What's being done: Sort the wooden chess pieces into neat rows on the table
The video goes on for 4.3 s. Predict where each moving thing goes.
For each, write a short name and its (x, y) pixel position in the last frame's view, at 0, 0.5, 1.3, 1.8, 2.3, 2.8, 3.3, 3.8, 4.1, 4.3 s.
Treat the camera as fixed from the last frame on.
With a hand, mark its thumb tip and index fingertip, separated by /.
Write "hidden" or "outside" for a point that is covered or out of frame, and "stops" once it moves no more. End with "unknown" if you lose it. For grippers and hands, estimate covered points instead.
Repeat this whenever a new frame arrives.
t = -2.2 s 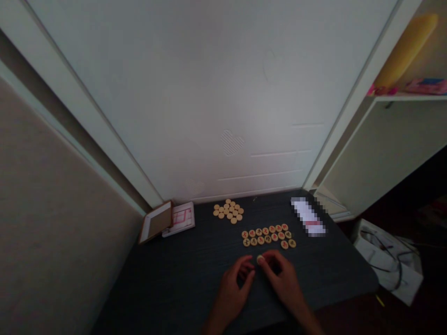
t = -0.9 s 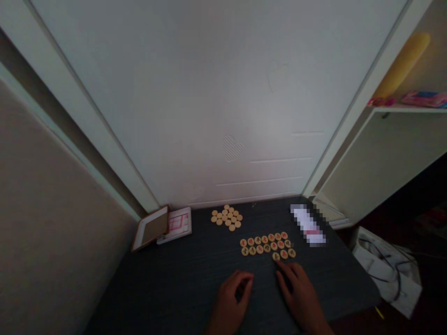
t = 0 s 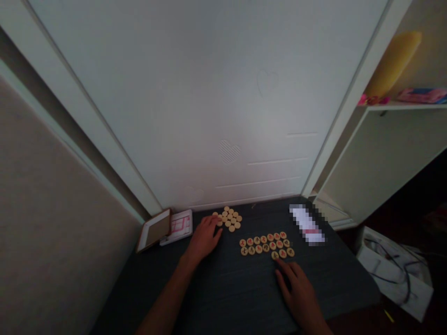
round wooden chess piece with red character: (232, 229) (231, 228) (226, 245) (243, 272) (243, 272) (243, 271) (243, 272) (264, 267) (265, 263) (266, 261)
left hand: (222, 230)/(224, 222) (226, 236)/(235, 228) (228, 247)/(230, 244) (244, 268)/(249, 267) (246, 270)/(246, 272) (247, 273)/(246, 273) (245, 273)/(248, 271) (245, 273)/(248, 279) stops
right hand: (279, 275)/(276, 261) (277, 276)/(274, 261) (273, 281)/(268, 267) (247, 277)/(244, 273) (246, 280)/(242, 273) (247, 283)/(242, 274) (249, 281)/(243, 273) (266, 276)/(262, 269) (268, 272)/(264, 264) (270, 271)/(265, 261)

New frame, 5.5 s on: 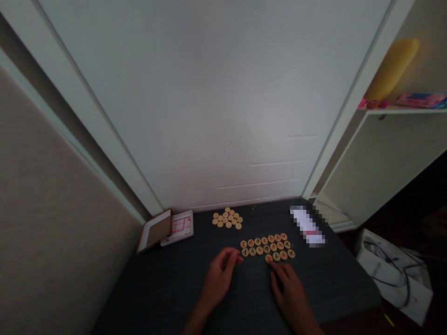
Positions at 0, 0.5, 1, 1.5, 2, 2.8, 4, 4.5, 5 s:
round wooden chess piece with red character: (238, 226) (239, 226) (229, 236) (238, 218) (237, 229) (237, 231) (236, 233) (240, 262) (245, 277)
left hand: (237, 252)/(241, 254) (241, 230)/(244, 228) (230, 242)/(231, 241) (235, 224)/(236, 220) (236, 227)/(238, 226) (238, 229)/(237, 229) (237, 231)/(235, 230) (240, 259)/(236, 259) (245, 274)/(245, 272)
right hand: (274, 276)/(268, 260) (275, 276)/(269, 268) (271, 279)/(264, 272) (244, 228)/(240, 219) (240, 235)/(236, 228) (239, 237)/(235, 226) (237, 238)/(231, 228) (241, 267)/(237, 257) (247, 283)/(242, 271)

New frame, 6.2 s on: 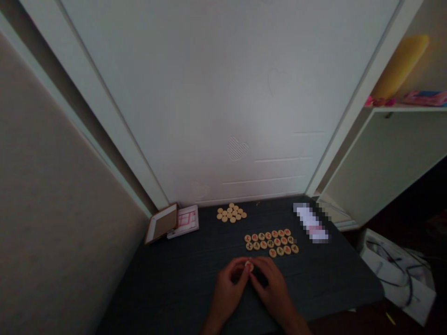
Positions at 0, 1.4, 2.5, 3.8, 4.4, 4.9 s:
round wooden chess piece with red character: (249, 266) (265, 255) (266, 254) (264, 254) (265, 256) (263, 269)
left hand: (251, 267)/(252, 262) (252, 268)/(253, 267) (253, 267)/(255, 268) (223, 227)/(225, 217) (250, 253)/(254, 251) (261, 273)/(266, 263)
right hand: (252, 274)/(248, 263) (271, 270)/(265, 256) (274, 271)/(267, 256) (270, 272)/(265, 256) (272, 271)/(264, 259) (271, 275)/(262, 272)

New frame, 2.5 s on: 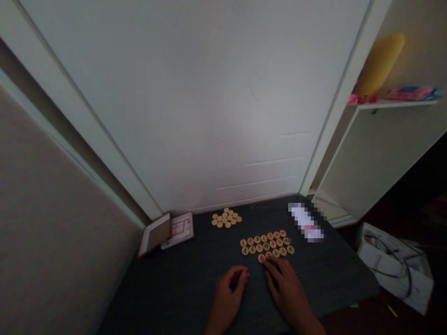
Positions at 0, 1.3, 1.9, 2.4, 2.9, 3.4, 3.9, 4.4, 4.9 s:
round wooden chess piece with red character: (261, 259) (260, 258) (260, 261) (258, 275) (256, 271) (256, 271) (257, 272) (258, 274) (261, 263)
left hand: (248, 274)/(250, 274) (218, 234)/(219, 224) (245, 259)/(249, 256) (256, 279)/(262, 268) (258, 276)/(262, 272) (256, 273)/(261, 269) (257, 272)/(261, 272) (256, 272)/(260, 271) (252, 269)/(256, 268)
right hand: (270, 275)/(262, 260) (266, 277)/(260, 260) (268, 276)/(259, 264) (267, 280)/(258, 277) (256, 275)/(257, 275) (258, 274)/(257, 273) (259, 278)/(258, 276) (261, 280)/(257, 272) (265, 273)/(259, 266)

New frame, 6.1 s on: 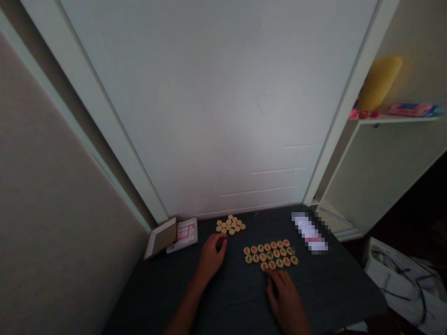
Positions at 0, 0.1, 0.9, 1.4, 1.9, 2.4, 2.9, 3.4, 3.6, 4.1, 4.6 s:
round wooden chess piece with dark character: (243, 227) (243, 227) (246, 231) (243, 260) (252, 287) (253, 286) (251, 283) stops
left hand: (226, 241)/(229, 238) (226, 238)/(228, 233) (247, 234)/(249, 234) (242, 257)/(244, 253) (254, 286)/(256, 285) (252, 286)/(254, 286) stops
right hand: (271, 282)/(264, 269) (271, 282)/(264, 269) (271, 279)/(265, 273) (269, 281)/(263, 272) (257, 293)/(253, 289) (254, 296)/(251, 286) (256, 297)/(250, 284) (255, 294)/(250, 281) stops

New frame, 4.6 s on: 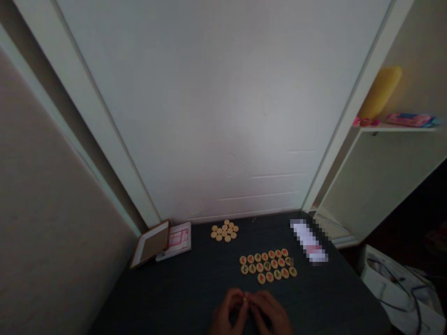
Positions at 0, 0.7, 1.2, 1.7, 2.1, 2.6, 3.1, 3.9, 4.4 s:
round wooden chess piece with dark character: (247, 298) (249, 297) (250, 299) (253, 296) (254, 290) (253, 290) (253, 294) (255, 288) (254, 286)

